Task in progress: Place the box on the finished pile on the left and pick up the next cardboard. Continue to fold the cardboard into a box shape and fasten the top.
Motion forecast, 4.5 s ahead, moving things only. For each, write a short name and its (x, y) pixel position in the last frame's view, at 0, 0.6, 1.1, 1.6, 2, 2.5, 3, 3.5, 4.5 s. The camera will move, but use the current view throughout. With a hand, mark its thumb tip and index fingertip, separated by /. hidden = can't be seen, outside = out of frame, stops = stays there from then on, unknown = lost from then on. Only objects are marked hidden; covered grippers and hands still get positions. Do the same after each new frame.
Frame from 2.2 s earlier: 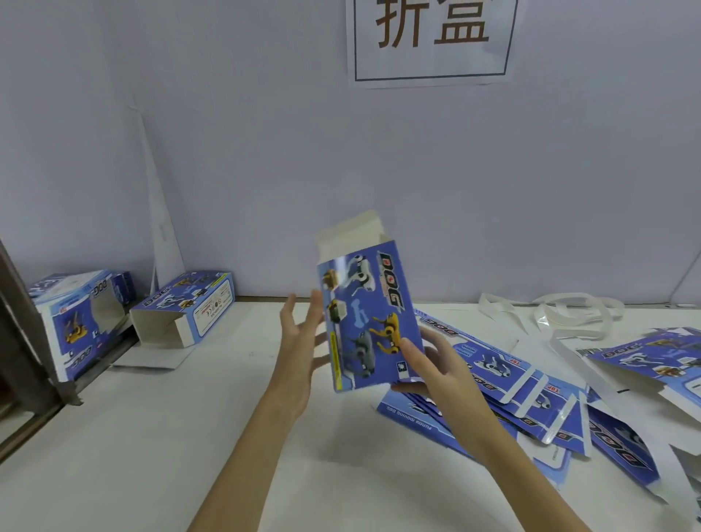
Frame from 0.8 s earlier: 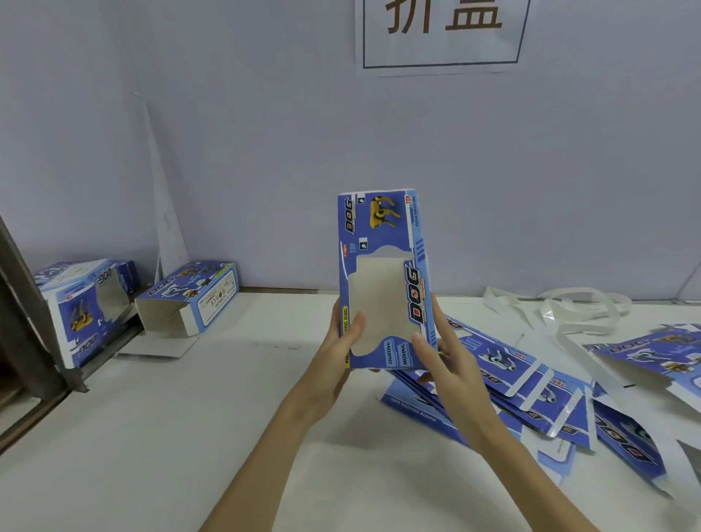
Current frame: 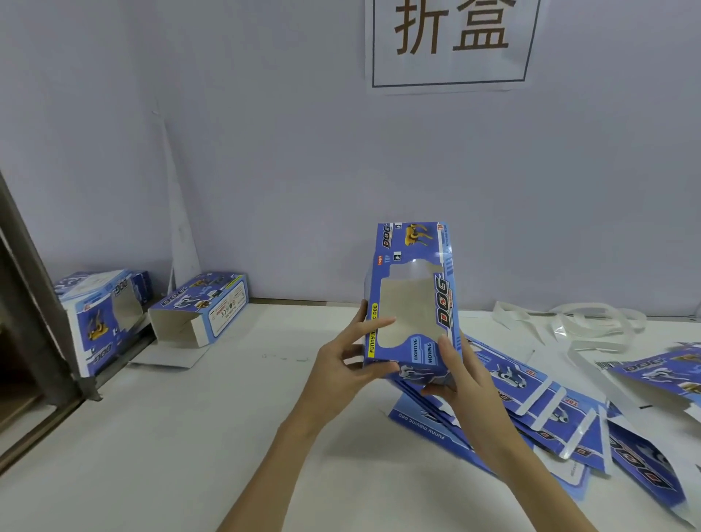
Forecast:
blue robot dog toy box: (412, 298) (169, 205) outside outside outside hidden hidden hidden hidden
blue robot dog toy box: (493, 369) (493, 369) (493, 369) (442, 357) (436, 350) (397, 350) (394, 355) (408, 332) (377, 353)
left hand: (394, 360)/(387, 315) (298, 330)/(329, 342) (298, 336)/(325, 347) (314, 334)/(342, 354) (332, 340)/(347, 357) (370, 340)/(350, 331) (380, 343)/(319, 318) (399, 323)/(375, 313) (351, 309)/(354, 301)
right hand: (441, 343)/(437, 323) (215, 254)/(231, 229) (325, 320)/(302, 325) (405, 350)/(458, 325) (439, 331)/(474, 332) (421, 316)/(420, 327) (424, 342)/(421, 342) (423, 338)/(423, 313) (405, 343)/(425, 298)

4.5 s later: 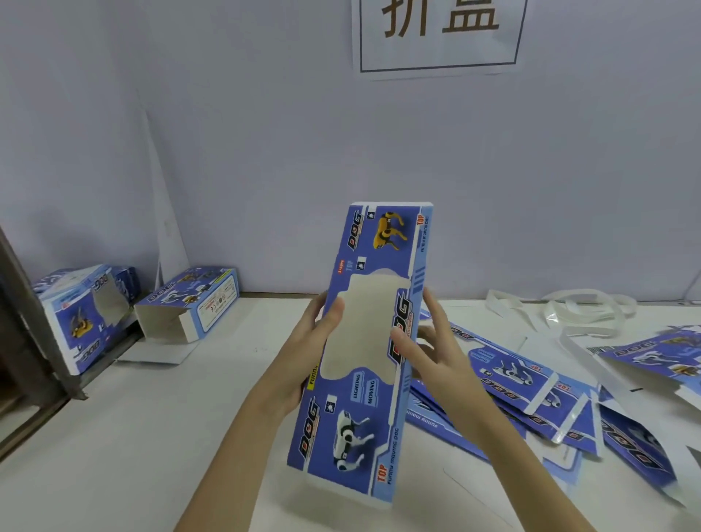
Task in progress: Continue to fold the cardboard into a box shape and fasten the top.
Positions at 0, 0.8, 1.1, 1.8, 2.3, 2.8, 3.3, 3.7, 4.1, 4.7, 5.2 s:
blue robot dog toy box: (366, 342) (415, 289) (424, 309) (399, 360) (392, 375) (408, 351) (393, 377) (380, 387) (383, 395) (377, 397) (377, 401)
left hand: (342, 299)/(344, 292) (395, 318)/(379, 277) (390, 318)/(369, 269) (360, 304)/(351, 276) (363, 308)/(365, 299) (374, 339)/(371, 309) (378, 327)/(368, 286) (363, 317)/(365, 293) (357, 312)/(360, 317) (357, 305)/(358, 319) (348, 296)/(354, 315)
right hand: (397, 333)/(416, 287) (407, 322)/(421, 284) (429, 320)/(414, 311) (413, 338)/(424, 294) (408, 319)/(416, 302) (458, 307)/(468, 303) (444, 306)/(426, 325) (429, 315)/(426, 325) (425, 316)/(420, 333) (415, 317)/(407, 328) (409, 308)/(399, 319)

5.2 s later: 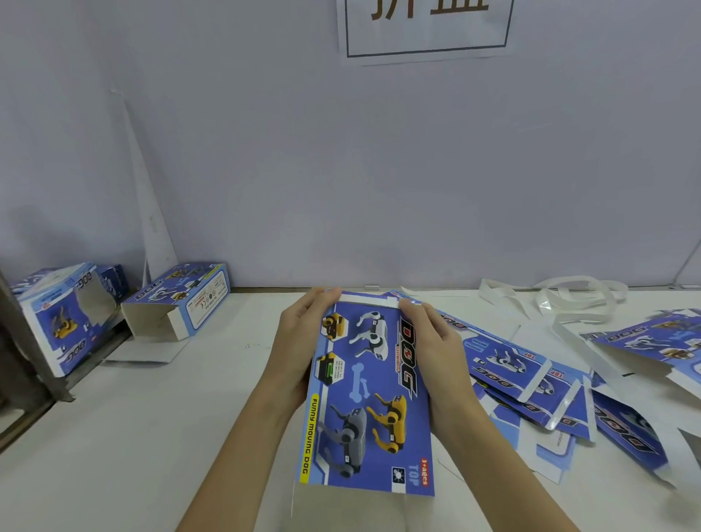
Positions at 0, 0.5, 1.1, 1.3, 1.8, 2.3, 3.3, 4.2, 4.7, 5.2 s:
blue robot dog toy box: (367, 395) (378, 380) (376, 372) (384, 370) (384, 367) (392, 311) (360, 325) (377, 347) (371, 354) (397, 362)
left hand: (338, 289)/(345, 307) (334, 271)/(328, 274) (339, 269)/(325, 280) (378, 294)/(361, 271) (367, 282)/(362, 257) (394, 348)/(366, 246) (353, 302)/(330, 272) (344, 280)/(317, 248) (357, 298)/(329, 290) (351, 293)/(349, 284)
right hand: (401, 299)/(391, 311) (418, 265)/(403, 262) (416, 273)/(408, 278) (425, 275)/(417, 270) (427, 278)/(418, 283) (457, 267)/(384, 291) (384, 338)/(408, 276) (354, 333)/(410, 279) (382, 321)/(418, 270) (433, 292)/(429, 281)

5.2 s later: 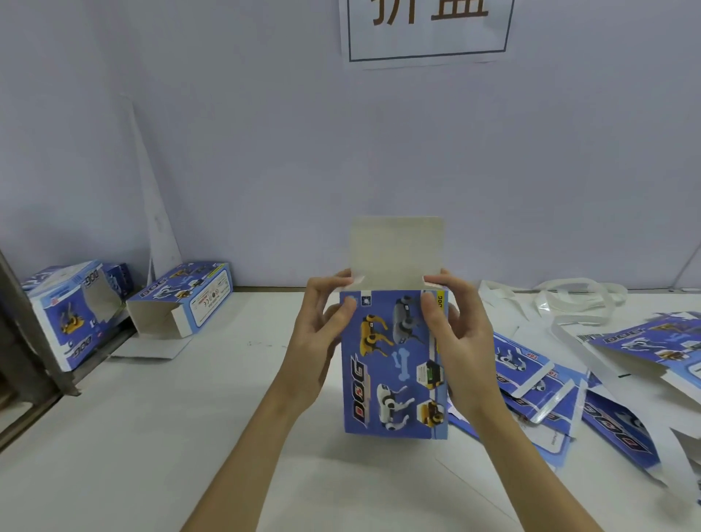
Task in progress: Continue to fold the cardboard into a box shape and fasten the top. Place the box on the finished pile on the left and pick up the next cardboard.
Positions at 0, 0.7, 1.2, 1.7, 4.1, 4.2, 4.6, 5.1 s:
blue robot dog toy box: (394, 360) (390, 373) (389, 373) (387, 375) outside outside outside hidden
blue robot dog toy box: (510, 358) (510, 358) (510, 358) (510, 358) (510, 358) (510, 358) (441, 342) (434, 337)
left hand: (350, 292)/(349, 284) (356, 292)/(362, 301) (359, 286)/(363, 287) (349, 281)/(357, 291) unknown
right hand: (430, 291)/(427, 281) (440, 310)/(427, 298) (433, 287)/(419, 284) (428, 300)/(411, 285) (185, 245)/(179, 232) (244, 278)/(233, 271) (390, 336)/(441, 303) (438, 311)/(471, 322)

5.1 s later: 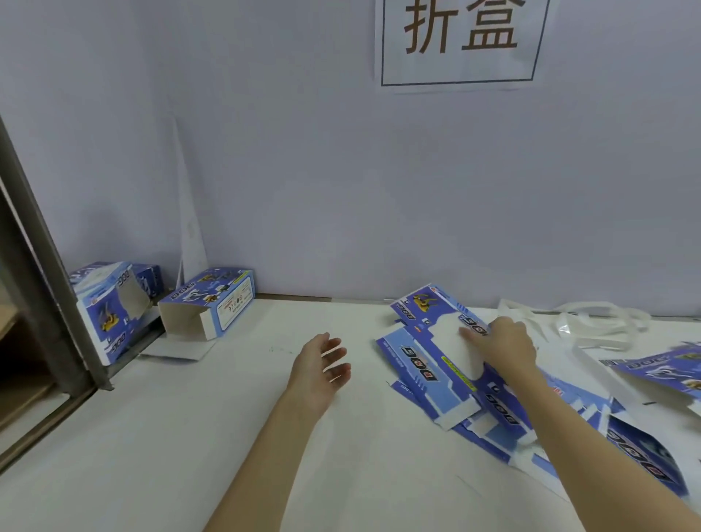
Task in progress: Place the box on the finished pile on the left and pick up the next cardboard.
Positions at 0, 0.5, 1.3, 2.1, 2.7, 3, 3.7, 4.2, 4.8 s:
blue robot dog toy box: (455, 353) (407, 347) (448, 297) (405, 327) (429, 353) (430, 383) (387, 332) (402, 318) (428, 336)
left hand: (332, 336)/(343, 346) (376, 338)/(348, 318) (429, 322)/(381, 270) (375, 313)/(373, 315) (368, 309)/(347, 284) (386, 320)/(379, 296) (317, 298)/(315, 299) (343, 318)/(351, 323) (406, 362)/(394, 294)
right hand: (458, 328)/(490, 341) (428, 311)/(421, 325) (462, 316)/(455, 298) (430, 329)/(449, 302) (440, 327)/(433, 309) (437, 326)/(437, 303) (450, 331)/(431, 331) (461, 321)/(448, 323) (430, 352)/(419, 327)

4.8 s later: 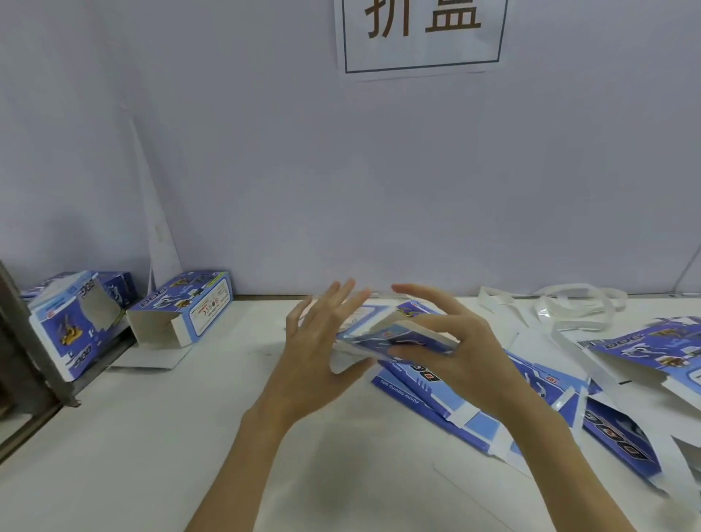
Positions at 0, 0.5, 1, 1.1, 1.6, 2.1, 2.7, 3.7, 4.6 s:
blue robot dog toy box: (383, 332) (380, 305) (365, 322) (371, 324) (386, 338) (389, 349) (419, 308) (380, 371) (385, 368)
left hand: (379, 357)/(363, 288) (368, 326)/(321, 256) (331, 287)/(309, 264) (333, 296)/(322, 273) (331, 283)/(337, 275) (351, 287)/(359, 275) (349, 288)/(339, 245) (327, 270)/(318, 281) (396, 300)/(346, 247)
right hand: (400, 347)/(388, 321) (400, 340)/(433, 257) (378, 322)/(417, 248) (385, 324)/(413, 260) (437, 287)/(435, 288) (446, 287)/(457, 260) (416, 295)/(471, 264) (443, 284)/(421, 284) (446, 273)/(431, 262)

